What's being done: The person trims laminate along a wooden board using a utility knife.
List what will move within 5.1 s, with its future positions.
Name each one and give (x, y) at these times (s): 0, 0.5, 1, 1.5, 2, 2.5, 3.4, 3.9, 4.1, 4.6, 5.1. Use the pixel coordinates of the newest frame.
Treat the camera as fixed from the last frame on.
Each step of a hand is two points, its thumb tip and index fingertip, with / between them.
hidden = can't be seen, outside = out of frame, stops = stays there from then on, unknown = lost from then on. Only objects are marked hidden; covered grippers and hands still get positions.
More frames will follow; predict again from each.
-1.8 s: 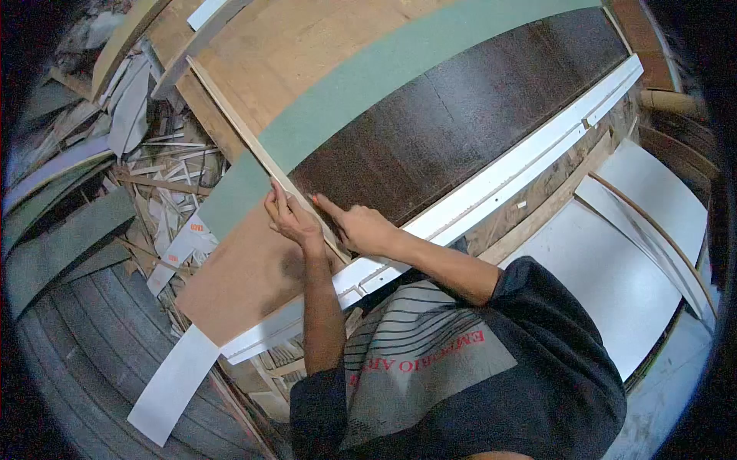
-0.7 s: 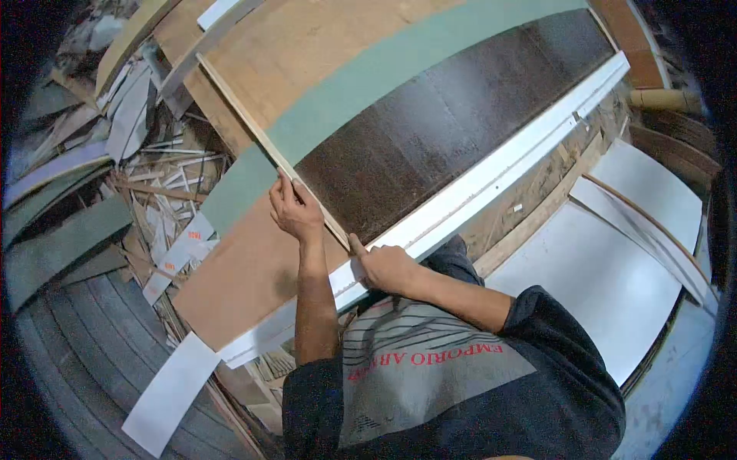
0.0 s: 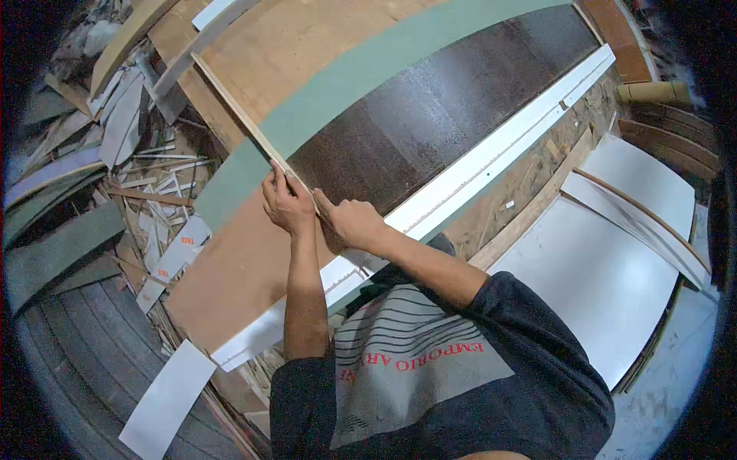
orange utility knife: (335, 212) (347, 243) (349, 218) (337, 226) (344, 237) hidden hidden (347, 208) (345, 220) (340, 225) (333, 217)
right hand: (335, 220)/(322, 187) (360, 252)/(356, 233) (369, 238)/(351, 219) (344, 240)/(334, 203) (363, 251)/(353, 245) (312, 196)/(299, 160) (331, 222)/(321, 190) (377, 199)/(356, 188) (363, 203)/(350, 211) (343, 211)/(337, 209) (335, 198)/(328, 204)

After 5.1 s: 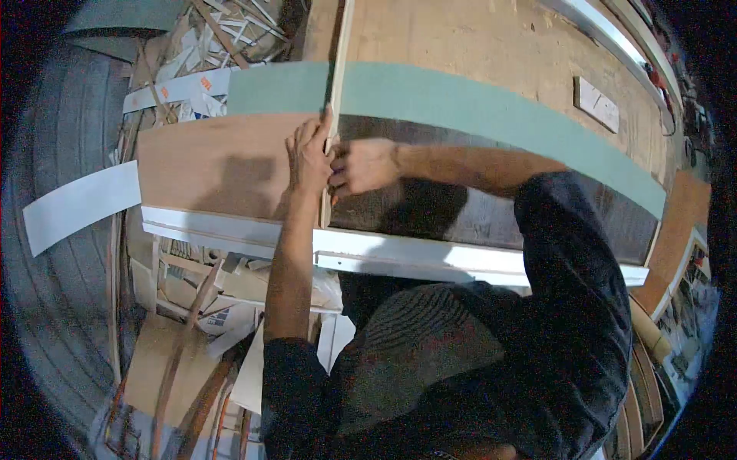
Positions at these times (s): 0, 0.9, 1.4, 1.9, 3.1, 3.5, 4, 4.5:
orange utility knife: (334, 200) (331, 201) (332, 215) stops
right hand: (350, 187)/(340, 185) (344, 188)/(338, 184) (343, 207)/(337, 201) (339, 198)/(332, 197) (341, 198)/(338, 196) (343, 206)/(335, 205) (339, 205)/(334, 202) (349, 180)/(344, 179)

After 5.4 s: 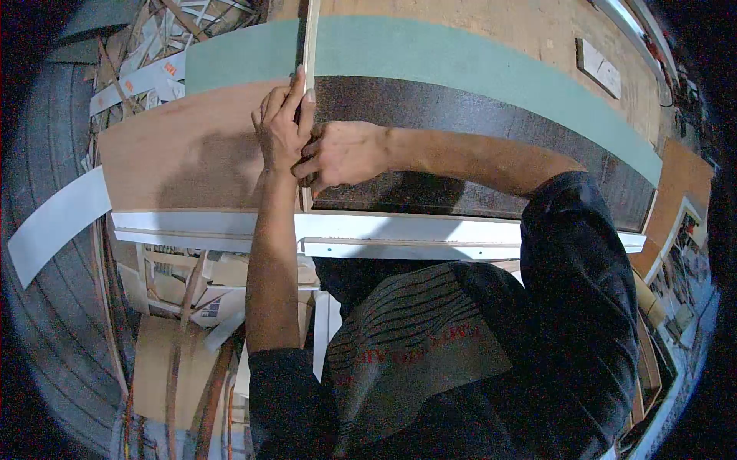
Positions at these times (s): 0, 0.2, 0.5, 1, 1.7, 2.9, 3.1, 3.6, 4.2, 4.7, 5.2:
right hand: (326, 183)/(321, 179) (328, 189)/(320, 186) (327, 183)/(317, 180) (330, 153)/(325, 150) (322, 184)/(319, 178) (324, 185)/(323, 180) (330, 165)/(331, 161) (332, 178)/(328, 174) (336, 139)/(338, 134) (336, 167)/(336, 161) (323, 188)/(321, 180)

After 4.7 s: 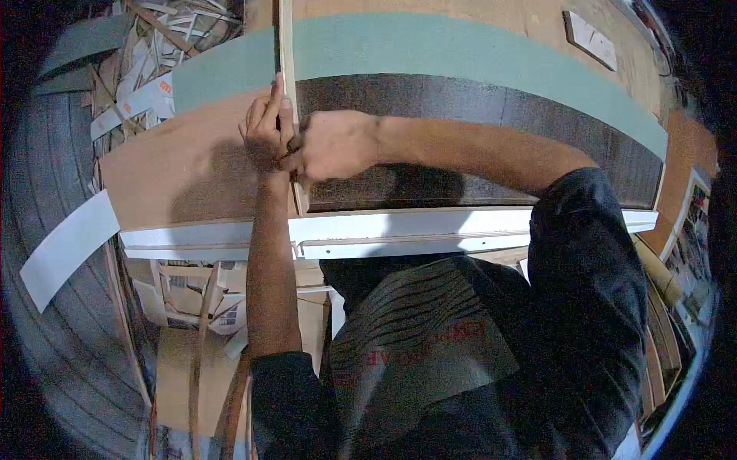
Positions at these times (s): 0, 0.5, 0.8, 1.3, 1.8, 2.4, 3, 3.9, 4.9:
right hand: (324, 169)/(324, 163) (314, 191)/(312, 183) (312, 187)/(312, 180) (321, 149)/(323, 143) (314, 181)/(315, 174) (315, 181)/(313, 177) (320, 153)/(319, 147) (319, 177)/(320, 173) (351, 146)/(346, 104)

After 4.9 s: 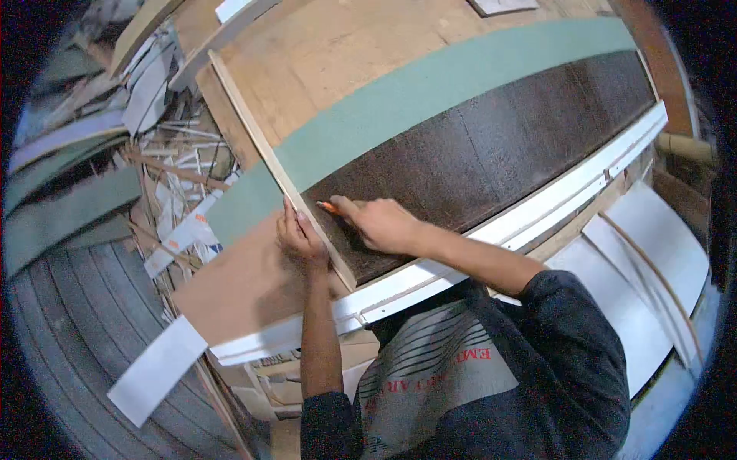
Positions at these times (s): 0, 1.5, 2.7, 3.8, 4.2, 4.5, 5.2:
orange utility knife: (329, 207) (320, 221) hidden (322, 224) (324, 228) hidden hidden
right hand: (359, 228)/(339, 199) (316, 236)/(315, 202) (330, 255)/(326, 218) (316, 236)/(315, 202) (318, 242)/(317, 204) (308, 228)/(314, 200) (323, 239)/(322, 204)

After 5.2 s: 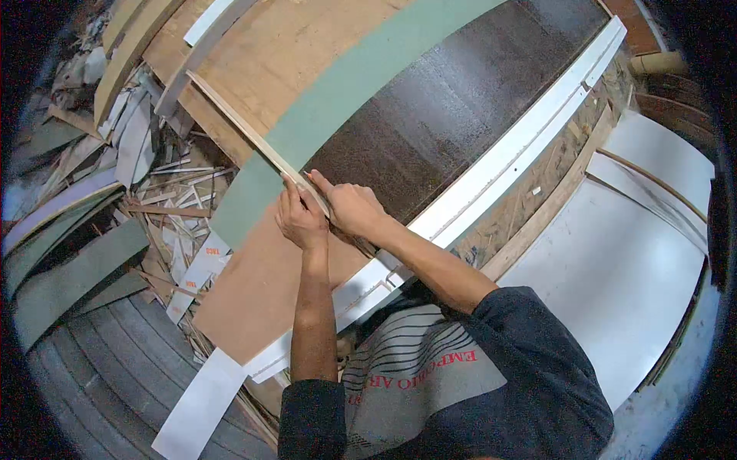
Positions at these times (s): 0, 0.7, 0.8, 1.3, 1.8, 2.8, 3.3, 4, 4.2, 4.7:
right hand: (328, 206)/(320, 173) (322, 205)/(316, 177) (323, 206)/(316, 178) (322, 201)/(313, 170) (317, 202)/(313, 175) (313, 202)/(310, 175) (316, 203)/(309, 170) (321, 210)/(311, 173) (319, 207)/(311, 172) (316, 203)/(312, 174)

